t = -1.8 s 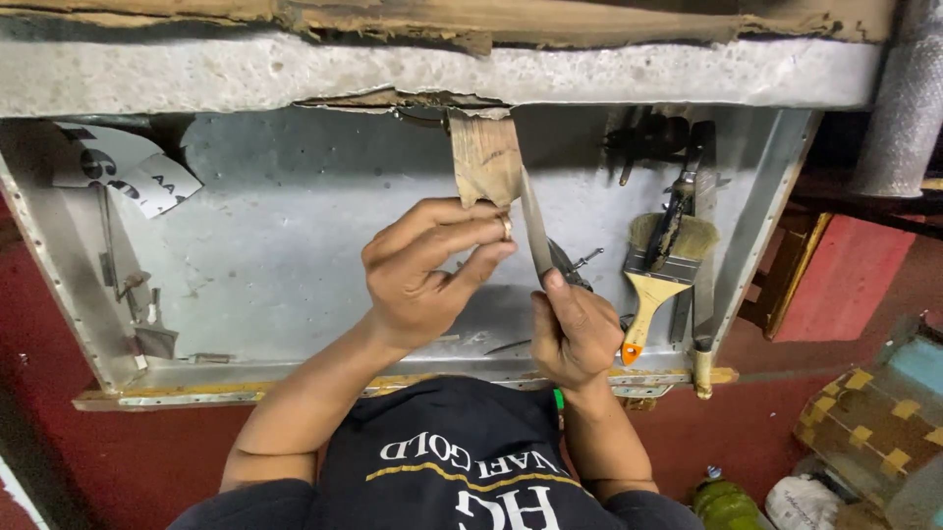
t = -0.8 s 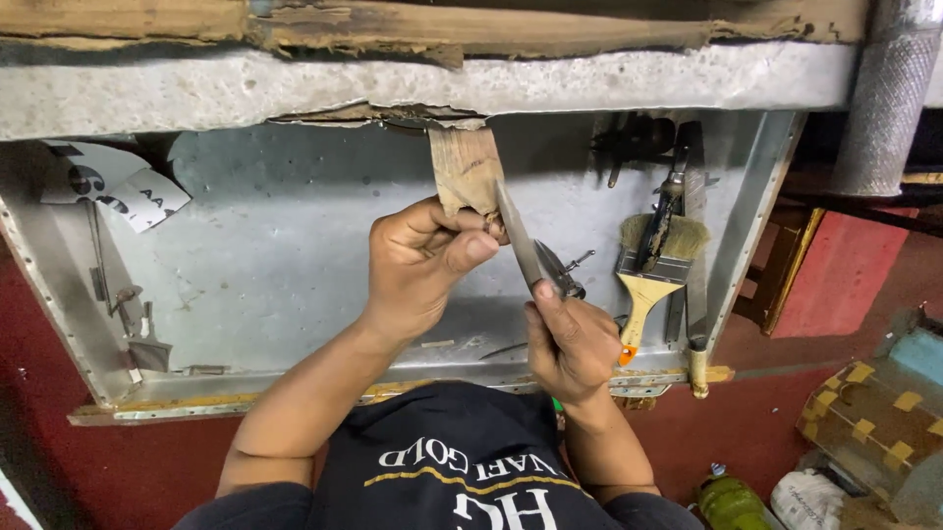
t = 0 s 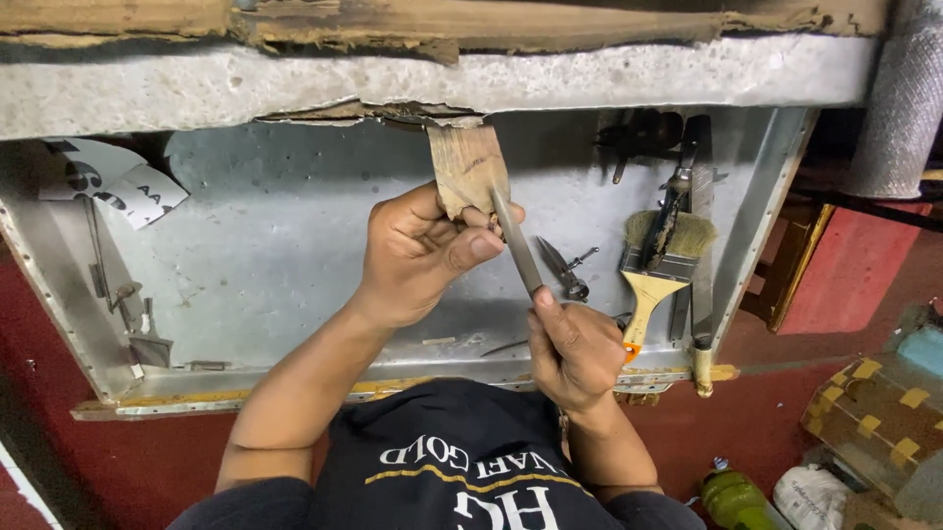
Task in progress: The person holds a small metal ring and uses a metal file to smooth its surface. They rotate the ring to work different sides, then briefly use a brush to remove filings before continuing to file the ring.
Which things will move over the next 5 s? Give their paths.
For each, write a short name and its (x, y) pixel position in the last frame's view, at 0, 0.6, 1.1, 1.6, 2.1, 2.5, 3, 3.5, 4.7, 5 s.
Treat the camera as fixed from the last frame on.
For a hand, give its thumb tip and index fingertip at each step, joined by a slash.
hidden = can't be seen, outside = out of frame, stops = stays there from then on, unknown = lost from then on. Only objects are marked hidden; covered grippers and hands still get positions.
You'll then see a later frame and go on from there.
small metal ring: (495, 225) (495, 226) (495, 225) (497, 225) (498, 226) (495, 223) (492, 223) (495, 220) (511, 314) (510, 342)
tapered metal hand file: (520, 252) (519, 255) (515, 243) (525, 253) (510, 224) (521, 259) (512, 216) (530, 220) (572, 238) (577, 248)
left hand: (504, 235)/(490, 223) (506, 232)/(489, 223) (506, 231)/(490, 223) (500, 234)/(486, 226) (500, 235)/(488, 225) (502, 231)/(489, 221) (501, 233)/(486, 223) (494, 232)/(483, 220) (513, 321)/(507, 305) (504, 349)/(499, 338)
right hand: (540, 313)/(534, 291) (543, 315)/(534, 295) (552, 307)/(532, 285) (549, 314)/(541, 297) (545, 298)/(530, 279) (547, 321)/(538, 304) (542, 296)/(533, 276) (536, 295)/(544, 273) (526, 318)/(522, 295) (521, 331)/(518, 313)

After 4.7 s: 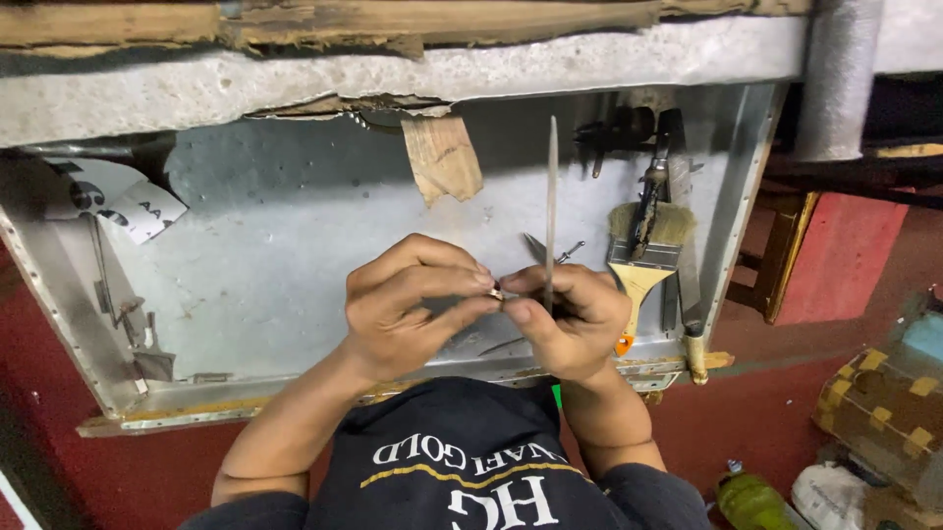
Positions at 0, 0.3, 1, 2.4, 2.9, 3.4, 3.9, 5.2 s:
small metal ring: (497, 294) (496, 319) (499, 342) (444, 211) (445, 208) (450, 212) stops
tapered metal hand file: (551, 221) (555, 228) (560, 267) (494, 258) (500, 261) (482, 265) (476, 257) (484, 263)
left hand: (498, 299)/(491, 282) (490, 324)/(484, 312) (497, 369)/(494, 331) (439, 222)/(438, 221) (433, 217)/(434, 223) (434, 220)/(437, 221) (435, 217)/(436, 216) (438, 218)/(441, 212)
right hand: (511, 298)/(508, 279) (507, 309)/(504, 294) (506, 343)/(507, 328) (525, 311)/(517, 284) (520, 310)/(517, 289) (514, 319)/(508, 295) (506, 313)/(496, 290) (508, 319)/(511, 292)

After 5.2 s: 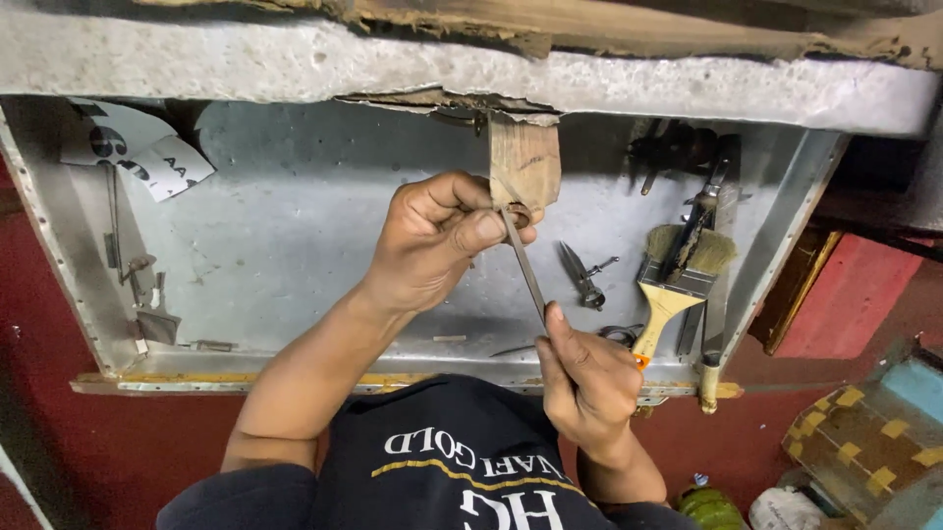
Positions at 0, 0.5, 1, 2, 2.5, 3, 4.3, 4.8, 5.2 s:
small metal ring: (517, 215) (519, 215) (516, 214) (529, 230) (534, 225) (531, 221) (530, 249) (527, 341) (550, 361)
tapered metal hand file: (528, 271) (537, 273) (537, 265) (565, 255) (562, 245) (563, 246) (623, 271) (638, 375) (642, 406)
left hand: (497, 223)/(498, 215) (496, 226)/(501, 219) (498, 223)/(499, 216) (520, 242)/(521, 220) (517, 232)/(523, 218) (514, 228)/(518, 220) (537, 261)/(529, 229) (522, 352)/(526, 343) (543, 389)/(553, 376)
right hand: (543, 331)/(555, 307) (550, 339)/(565, 317) (551, 323)/(559, 295) (561, 270)/(542, 246) (553, 261)/(529, 256) (549, 261)/(522, 270) (597, 286)/(578, 260) (531, 346)/(540, 327) (546, 358)/(544, 350)

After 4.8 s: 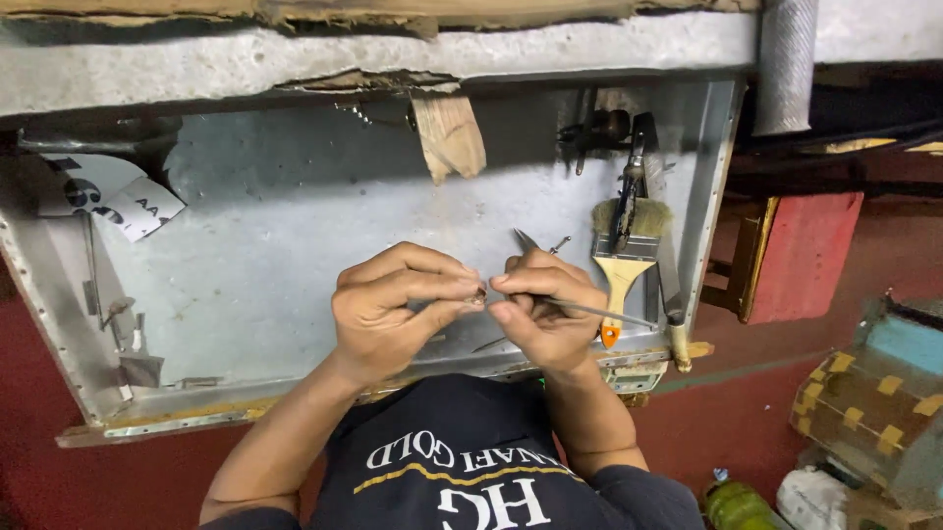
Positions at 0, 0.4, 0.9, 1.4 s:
small metal ring: (482, 293) (503, 304) (500, 298) (499, 293)
tapered metal hand file: (585, 309) (592, 333) (604, 329) (601, 328)
left hand: (477, 299)/(477, 287) (499, 326)/(503, 308) (476, 301)/(475, 284) (489, 302)/(496, 294)
right hand: (489, 301)/(495, 285) (502, 305)/(500, 301) (517, 297)/(513, 293) (514, 285)/(510, 280)

